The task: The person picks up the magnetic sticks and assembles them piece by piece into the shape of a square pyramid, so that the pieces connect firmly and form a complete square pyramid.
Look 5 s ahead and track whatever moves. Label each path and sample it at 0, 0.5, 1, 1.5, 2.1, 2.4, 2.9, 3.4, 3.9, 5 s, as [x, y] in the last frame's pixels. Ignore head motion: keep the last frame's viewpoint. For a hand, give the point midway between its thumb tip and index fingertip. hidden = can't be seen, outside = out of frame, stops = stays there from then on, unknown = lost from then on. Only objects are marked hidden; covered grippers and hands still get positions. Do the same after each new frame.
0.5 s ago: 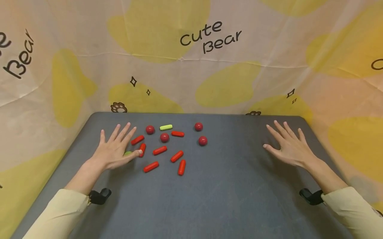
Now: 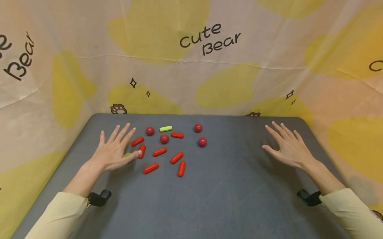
red magnetic stick: [181, 169] [181, 169] [181, 169] [181, 169] [181, 169] [181, 169] [181, 169] [182, 168] [183, 168] [187, 163]
right hand: [263, 137] [256, 135] [245, 135] [232, 135] [218, 139] [212, 140] [204, 141] [199, 142] [198, 142] [203, 146]

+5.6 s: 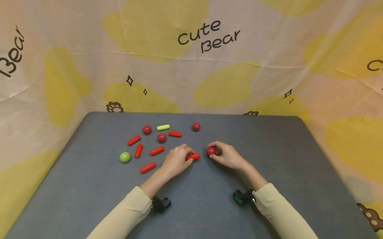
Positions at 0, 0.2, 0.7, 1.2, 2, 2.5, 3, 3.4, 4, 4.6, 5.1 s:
red magnetic stick: [193, 157] [195, 156] [199, 157] [199, 157] [200, 158] [200, 158] [202, 158] stops
red magnetic ball: [162, 138] [162, 138] [162, 138] [162, 138] [162, 138] [162, 138] [162, 137] [162, 138] [163, 139] [178, 146] [187, 152]
left hand: [191, 157] [193, 156] [196, 157] [196, 157] [178, 145] [166, 134] [163, 134] [162, 136] [164, 138] [178, 147] [187, 152]

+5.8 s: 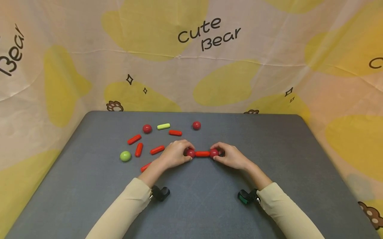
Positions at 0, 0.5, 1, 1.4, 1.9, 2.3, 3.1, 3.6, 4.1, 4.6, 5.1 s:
red magnetic stick: [202, 154] [203, 155] [202, 156] [203, 157] [205, 157] [210, 156] [215, 156] [216, 156] [216, 155] [215, 157] [214, 158]
red magnetic ball: [214, 153] [214, 158] [213, 164] [211, 167] [212, 168] [214, 167] [219, 168] [219, 168] [219, 168] [218, 169] [217, 170]
red magnetic ball: [191, 153] [192, 152] [194, 148] [196, 148] [199, 148] [205, 145] [213, 146] stops
red magnetic stick: [175, 156] [175, 156] [175, 156] [175, 156] [175, 156] [175, 156] [175, 156] [176, 155] [182, 150] [190, 149] [197, 148]
left hand: [191, 154] [190, 152] [192, 149] [194, 148] [191, 146] [180, 145] [176, 156] [176, 154] [181, 149] [190, 149] [197, 148]
right hand: [210, 154] [209, 154] [204, 155] [199, 156] [201, 156] [206, 154] [213, 156] [213, 156] [213, 155] [212, 157] [210, 157]

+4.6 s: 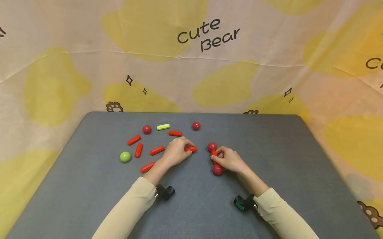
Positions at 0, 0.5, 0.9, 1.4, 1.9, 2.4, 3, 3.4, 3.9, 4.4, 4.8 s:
red magnetic stick: [190, 149] [197, 148] stops
left hand: [190, 149] [196, 148] [198, 147] [198, 147] [199, 147] [199, 143] [197, 126] [197, 124] [197, 126] [196, 128] [192, 132]
right hand: [212, 157] [210, 158] [209, 157] [210, 150] [208, 148] stops

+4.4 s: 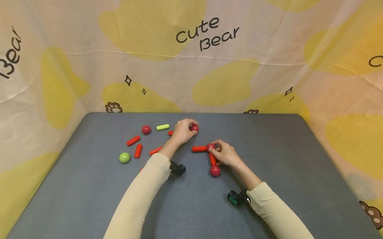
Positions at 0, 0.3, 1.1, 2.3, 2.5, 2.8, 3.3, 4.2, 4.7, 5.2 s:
red magnetic stick: [213, 159] [213, 159] [213, 159] [212, 160] [210, 161] [208, 162] [206, 161] [202, 167] stops
red magnetic ball: [215, 171] [215, 171] [215, 171] [213, 172] [208, 173] [204, 172] [199, 170] [189, 168] stops
red magnetic ball: [211, 147] [211, 148] [211, 148] [212, 149] [213, 150] [212, 150] [212, 151] [214, 166] stops
red magnetic stick: [199, 149] [199, 149] [200, 149] [201, 148] [202, 148] [202, 147] [202, 147] [211, 154] stops
red magnetic ball: [194, 129] [192, 132] [185, 146] [190, 147] [191, 144] [191, 142] [192, 141] [208, 144] stops
left hand: [195, 128] [192, 132] [185, 146] [187, 149] [191, 155] [200, 166] [201, 170] [191, 170] [190, 168] [169, 164]

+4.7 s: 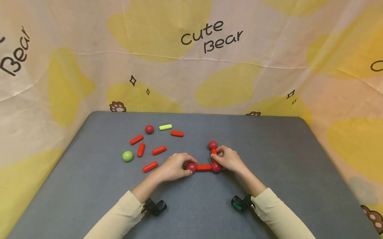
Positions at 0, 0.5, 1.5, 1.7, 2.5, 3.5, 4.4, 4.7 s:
red magnetic stick: [150, 167] [150, 166] [151, 166] [152, 166] [175, 154] [196, 147] [202, 146] [202, 146]
left hand: [192, 168] [172, 163] [150, 167] [151, 166] [174, 153] [195, 146] [201, 145] [200, 145]

